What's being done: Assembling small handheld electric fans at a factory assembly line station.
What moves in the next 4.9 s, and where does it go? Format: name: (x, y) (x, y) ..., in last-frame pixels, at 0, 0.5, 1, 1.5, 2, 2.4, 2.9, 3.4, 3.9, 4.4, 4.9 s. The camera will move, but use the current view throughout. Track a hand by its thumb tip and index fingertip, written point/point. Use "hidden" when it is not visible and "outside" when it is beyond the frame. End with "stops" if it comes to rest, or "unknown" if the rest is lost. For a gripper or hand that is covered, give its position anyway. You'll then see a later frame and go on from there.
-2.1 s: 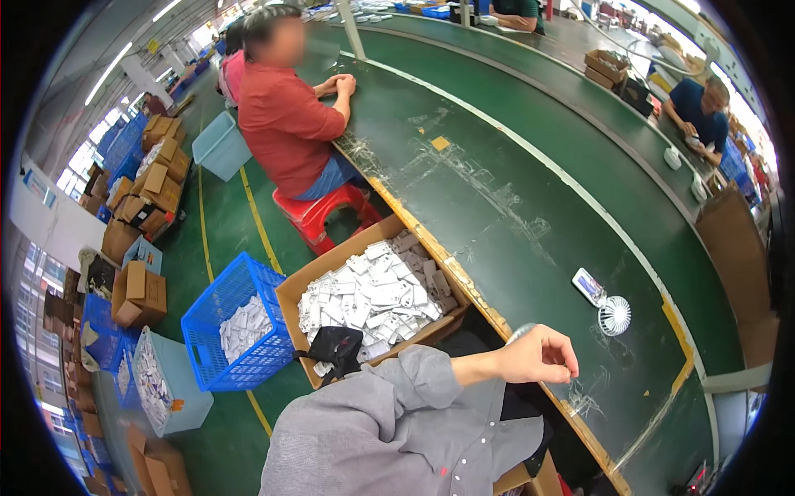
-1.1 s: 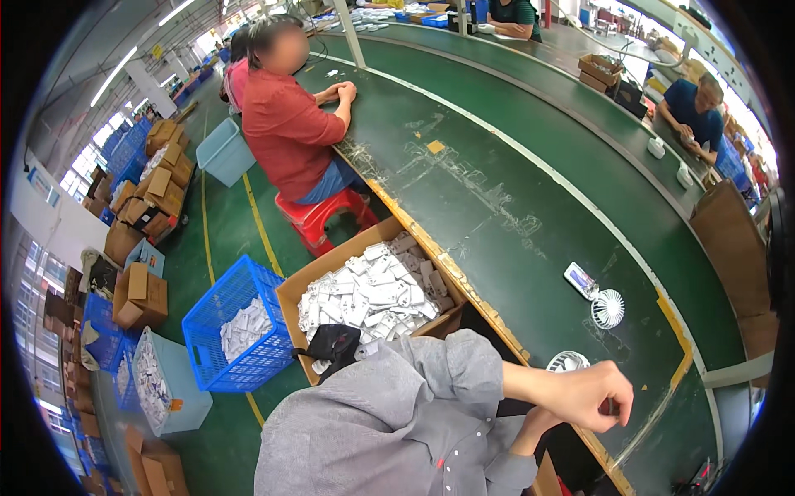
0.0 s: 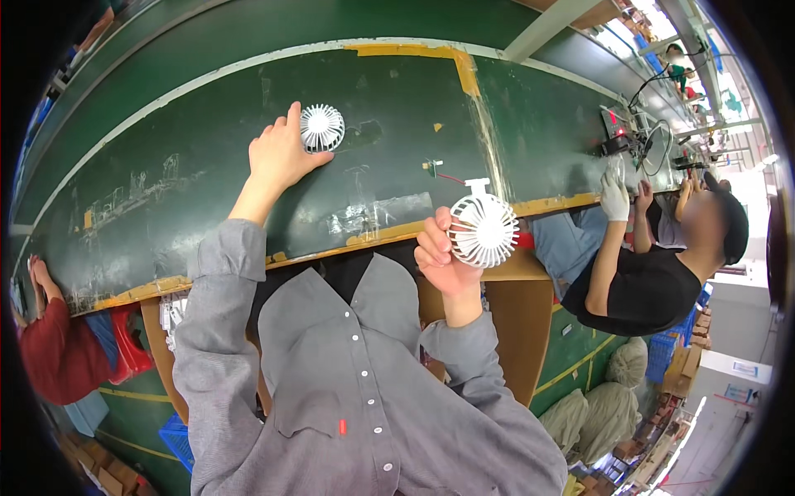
white round fan head with circuit board: (483, 231) (514, 170) (540, 132) stops
white round fan head with circuit board: (320, 128) (306, 87) (320, 140) (322, 164) (336, 211) (336, 239) (338, 262) (362, 249) (407, 270) (476, 190) (540, 121)
white handle shell with purple battery: hidden (317, 168) (348, 230) (388, 304) (409, 318) (399, 291) (427, 320) (482, 362) hidden hidden hidden
left hand: (323, 154)/(296, 103) (326, 109)/(285, 81) (354, 216)/(332, 63) (370, 181)/(320, 143) (306, 171)/(331, 187) (370, 249)/(377, 200) (414, 288)/(424, 279) (315, 233)/(319, 219) (365, 180)/(376, 158) (195, 145)/(176, 134) (201, 153)/(178, 141)
right hand: (467, 218)/(446, 224) (511, 178)/(505, 176) (439, 178)/(450, 141) (424, 252)/(408, 263) (452, 267)/(433, 280) (440, 261)/(429, 278) (431, 289)/(426, 303) (493, 344)/(497, 353) (382, 273)/(416, 238) (507, 200)/(486, 178) (533, 132)/(546, 117)

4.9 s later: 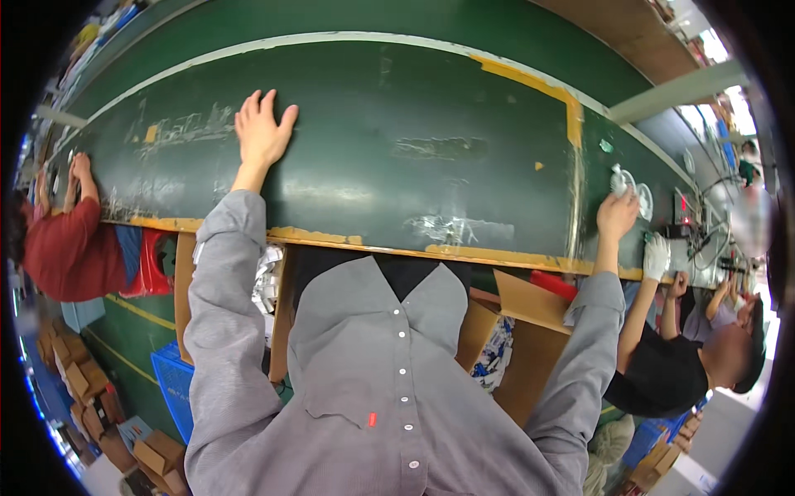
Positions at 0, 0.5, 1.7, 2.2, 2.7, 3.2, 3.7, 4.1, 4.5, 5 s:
left hand: (293, 109)/(271, 90) (501, 276)/(509, 219) (391, 117)/(376, 83) (415, 95)/(390, 64) (274, 87)/(248, 77) (258, 90)/(230, 84) (256, 92)/(234, 86) (250, 94)/(232, 88) (257, 90)/(238, 84) (256, 91)/(238, 85)
right hand: (612, 192)/(627, 181) (544, 159)/(559, 142) (541, 159)/(555, 144) (533, 159)/(545, 143) (530, 161)/(545, 143) (540, 147)/(558, 136) (540, 147)/(557, 137) (533, 146)/(554, 136) (543, 146)/(560, 137) (544, 145)/(560, 136)

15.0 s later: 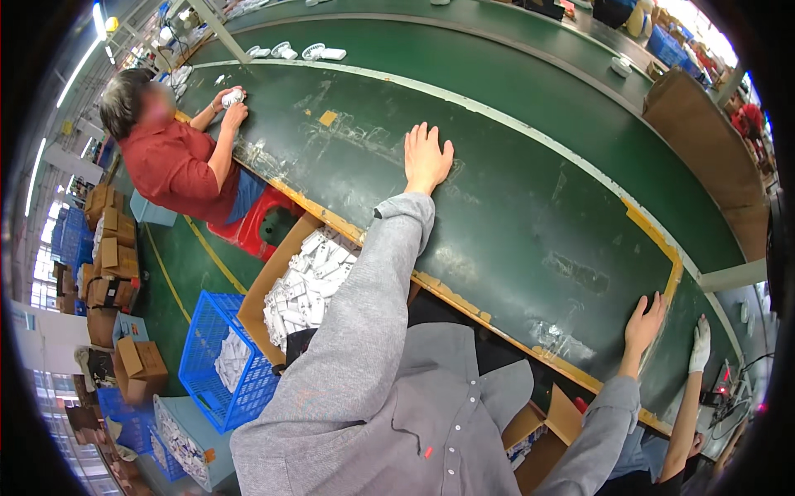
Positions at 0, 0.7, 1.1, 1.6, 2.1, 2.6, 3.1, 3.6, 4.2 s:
white round fan head with circuit board: (234, 97) (234, 97) (234, 97) (234, 97) (234, 97) (359, 131) (524, 270) (634, 351) (549, 376)
white handle shell with purple battery: (257, 88) (257, 88) (257, 88) (257, 88) (257, 88) (335, 146) (457, 248) (619, 412) (592, 416)

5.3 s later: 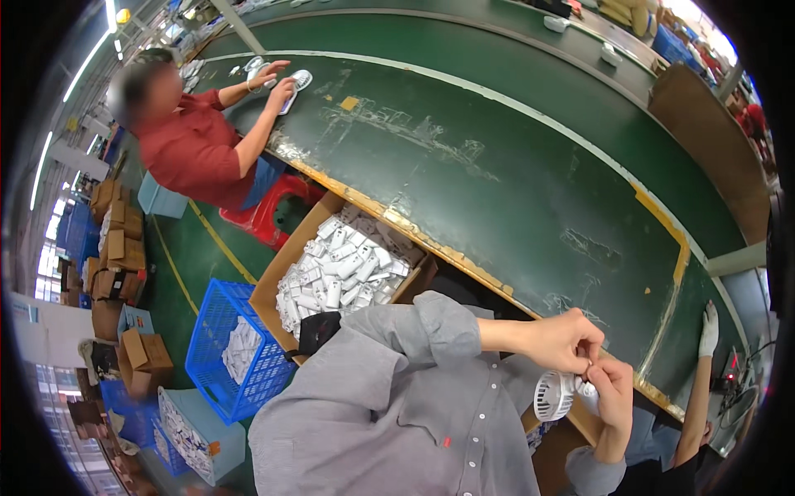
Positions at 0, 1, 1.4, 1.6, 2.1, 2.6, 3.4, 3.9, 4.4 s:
white round fan head with circuit board: (554, 396) (574, 405) (581, 409) (621, 380) (621, 365) (599, 365) (623, 342) (676, 336) (704, 349)
white handle shell with purple battery: (588, 396) (573, 416) (587, 418) (592, 403) (579, 426) (571, 439) hidden hidden hidden
white round fan head with circuit board: (299, 79) (299, 79) (299, 79) (299, 79) (299, 79) (299, 79) (299, 79) (540, 192) (643, 298)
white handle shell with purple battery: (286, 103) (286, 103) (286, 103) (286, 103) (286, 103) (286, 103) hidden hidden (561, 302)
left hand: (586, 367)/(587, 362) (561, 399)/(567, 396) (572, 385)/(576, 379) (575, 384)/(584, 377) (567, 383)/(581, 381) (570, 367)/(583, 360) (499, 178)/(492, 129) (512, 187)/(501, 166) (580, 249)/(592, 257)
right hand: (592, 371)/(585, 382) (569, 413)/(571, 405) (588, 411)/(579, 406) (589, 396)/(586, 390) (598, 362)/(602, 357) (579, 428)/(574, 428) (620, 343)/(618, 333) (680, 345)/(679, 346) (575, 326)/(615, 302)

